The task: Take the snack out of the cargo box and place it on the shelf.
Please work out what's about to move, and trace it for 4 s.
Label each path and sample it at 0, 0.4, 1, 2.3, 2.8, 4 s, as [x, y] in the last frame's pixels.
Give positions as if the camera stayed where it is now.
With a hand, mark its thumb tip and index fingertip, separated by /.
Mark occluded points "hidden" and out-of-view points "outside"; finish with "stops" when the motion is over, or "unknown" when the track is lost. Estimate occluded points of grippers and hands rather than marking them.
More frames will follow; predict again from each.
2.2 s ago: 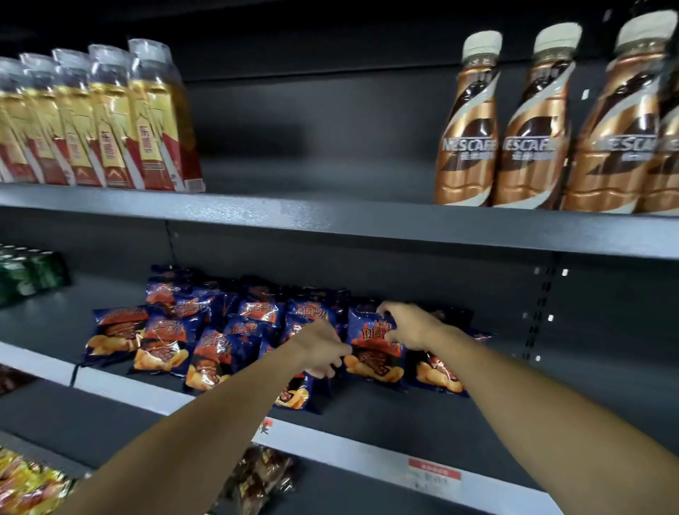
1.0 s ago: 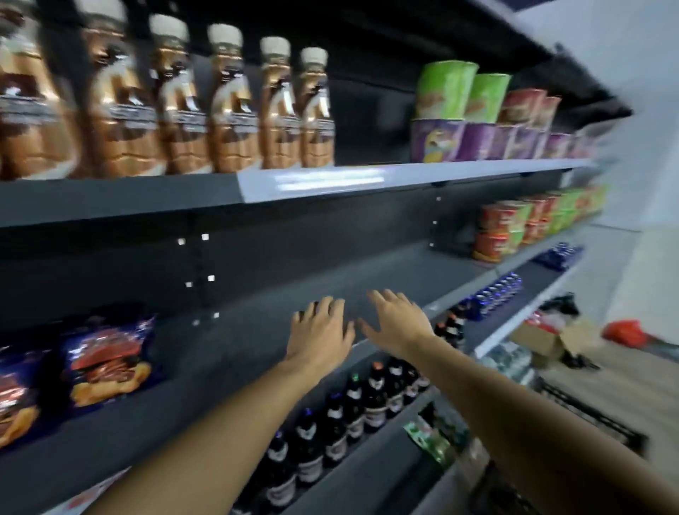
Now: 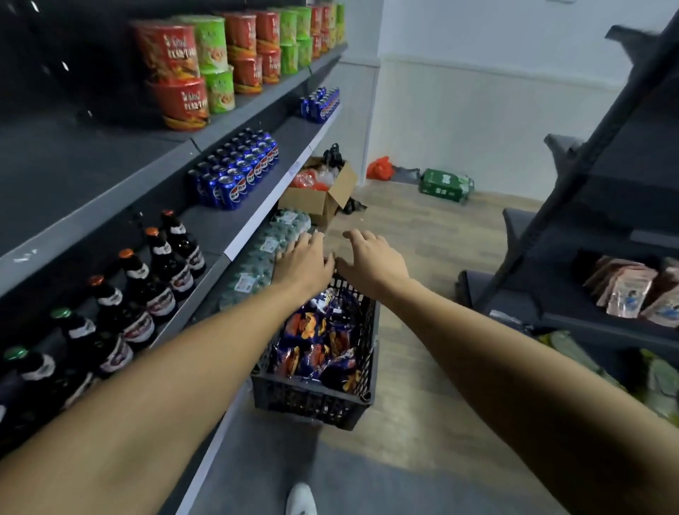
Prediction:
blue snack bag: hidden hidden [310, 306] [309, 324] [308, 329] [312, 318]
left hand: [330, 252]/[321, 238] [309, 247]/[300, 239] [302, 298]/[296, 303] [312, 327]/[294, 312] [309, 330]/[290, 313] [313, 320]/[299, 304]
right hand: [336, 254]/[346, 230] [318, 249]/[323, 231] [328, 270]/[330, 262] [312, 298]/[318, 278] [323, 303]/[331, 304] [322, 300]/[325, 280]

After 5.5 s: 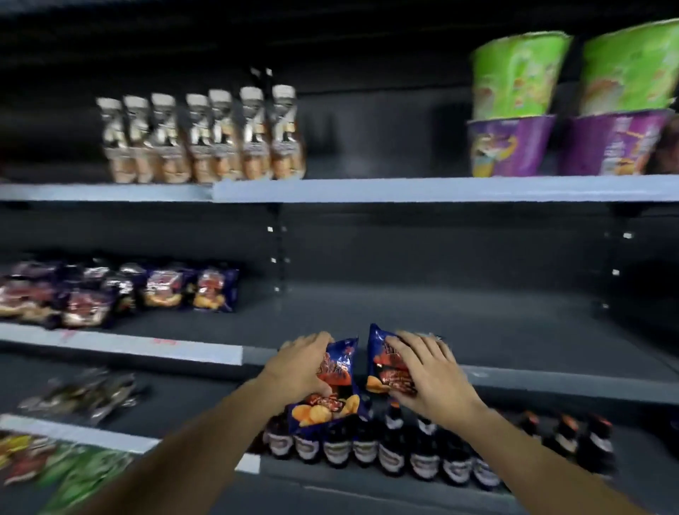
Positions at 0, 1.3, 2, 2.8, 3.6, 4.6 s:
blue snack bag: [328, 388] [137, 280] [140, 284] [109, 282] hidden hidden
blue snack bag: [393, 363] [198, 280] [187, 286] [135, 296] hidden hidden
left hand: [333, 389]/[331, 340] [144, 285]/[154, 255] [158, 293]/[171, 265] [250, 275]/[258, 264] outside/[651, 490] outside
right hand: [389, 395]/[389, 339] [209, 307]/[208, 276] [190, 320]/[195, 288] [256, 296]/[279, 278] outside outside

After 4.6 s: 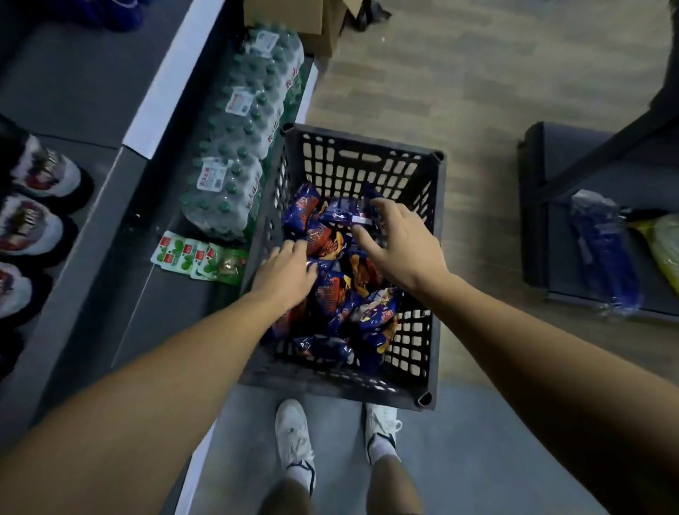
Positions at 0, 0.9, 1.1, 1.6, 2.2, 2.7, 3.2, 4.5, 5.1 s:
blue snack bag: [325, 243] [325, 243] [325, 243] [323, 243] [321, 241] [324, 236] [301, 155] hidden hidden
blue snack bag: [365, 275] [365, 275] [365, 275] [365, 275] [337, 297] [339, 285] [396, 175] hidden hidden
left hand: [314, 262]/[302, 246] [299, 260]/[299, 241] [315, 274]/[308, 236] [295, 247]/[301, 223] [295, 242]/[297, 213] [303, 231]/[304, 208] [273, 125]/[295, 78] unknown
right hand: [355, 225]/[374, 198] [361, 228]/[372, 199] [354, 234]/[364, 203] [348, 249]/[351, 210] [327, 304]/[313, 285] [324, 278]/[305, 273] [388, 140]/[387, 99] unknown

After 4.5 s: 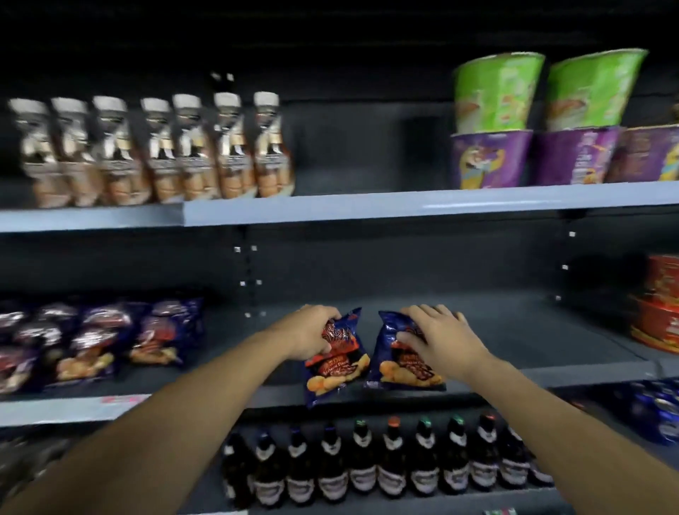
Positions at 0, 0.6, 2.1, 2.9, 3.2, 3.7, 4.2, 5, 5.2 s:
blue snack bag: [335, 359] [99, 365] [86, 363] [77, 366] [78, 367] [82, 365] [82, 365] hidden hidden
blue snack bag: [405, 356] [164, 346] [138, 357] [135, 361] [141, 362] [149, 364] [149, 364] hidden hidden
left hand: [330, 351]/[340, 318] [85, 353]/[106, 317] [79, 348]/[109, 322] [78, 352]/[104, 318] [83, 371]/[105, 321] [101, 328]/[123, 308] [266, 346]/[280, 319] outside outside
right hand: [398, 329]/[398, 307] [150, 325]/[158, 303] [109, 346]/[146, 317] [107, 355]/[143, 310] [112, 374]/[122, 327] [119, 340]/[145, 310] [270, 366]/[299, 334] outside outside

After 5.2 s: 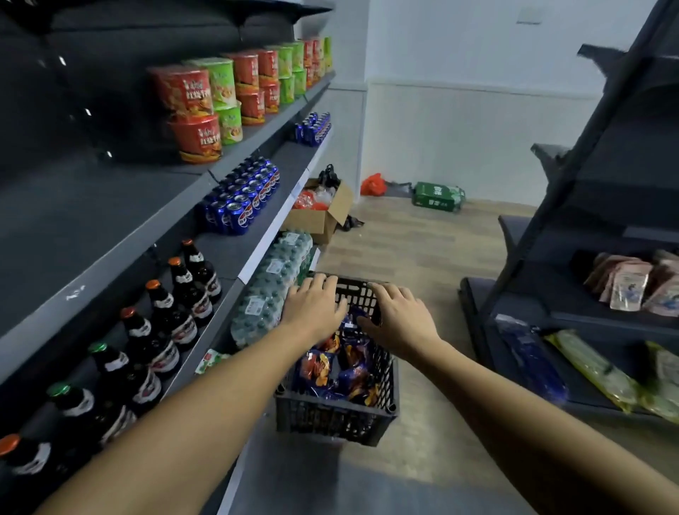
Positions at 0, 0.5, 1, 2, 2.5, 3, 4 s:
blue snack bag: hidden [342, 317] [342, 317] [347, 322] [337, 311] [341, 282] [304, 233]
blue snack bag: hidden [357, 308] [357, 308] [357, 304] [356, 312] [363, 281] [340, 226]
left hand: [345, 295]/[334, 276] [328, 280]/[320, 269] [330, 298]/[321, 293] [338, 327]/[343, 310] [324, 318]/[330, 300] [336, 293]/[334, 271] [288, 246]/[290, 215]
right hand: [357, 314]/[370, 276] [351, 287]/[361, 262] [356, 299]/[360, 282] [356, 314]/[361, 301] [352, 320]/[362, 310] [366, 287]/[366, 273] [352, 243]/[340, 225]

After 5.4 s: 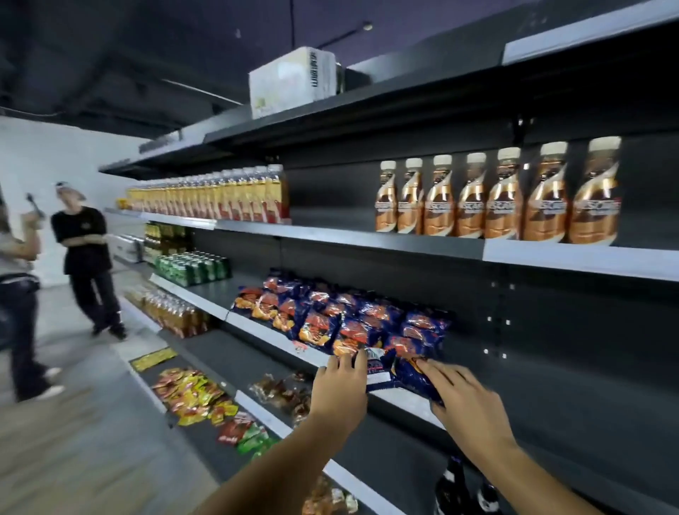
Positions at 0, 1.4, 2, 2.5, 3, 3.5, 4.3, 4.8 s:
blue snack bag: [373, 368] [475, 363] [468, 350] [489, 367] [486, 375] [482, 369] [469, 364] [480, 361]
blue snack bag: [416, 377] [516, 375] [500, 349] [529, 375] [541, 414] [544, 392] [521, 348] [522, 346]
left hand: [358, 385]/[358, 343] [463, 376]/[464, 340] [456, 359]/[463, 329] [469, 374]/[482, 345] [466, 379]/[479, 351] [463, 373]/[476, 345] [450, 367]/[466, 341] [462, 363]/[477, 340]
right hand: [439, 438]/[420, 376] [541, 434]/[524, 378] [513, 391]/[503, 350] [545, 418]/[532, 371] [542, 384]/[571, 390] [545, 383]/[556, 350] [522, 348]/[517, 313] [518, 354]/[523, 313]

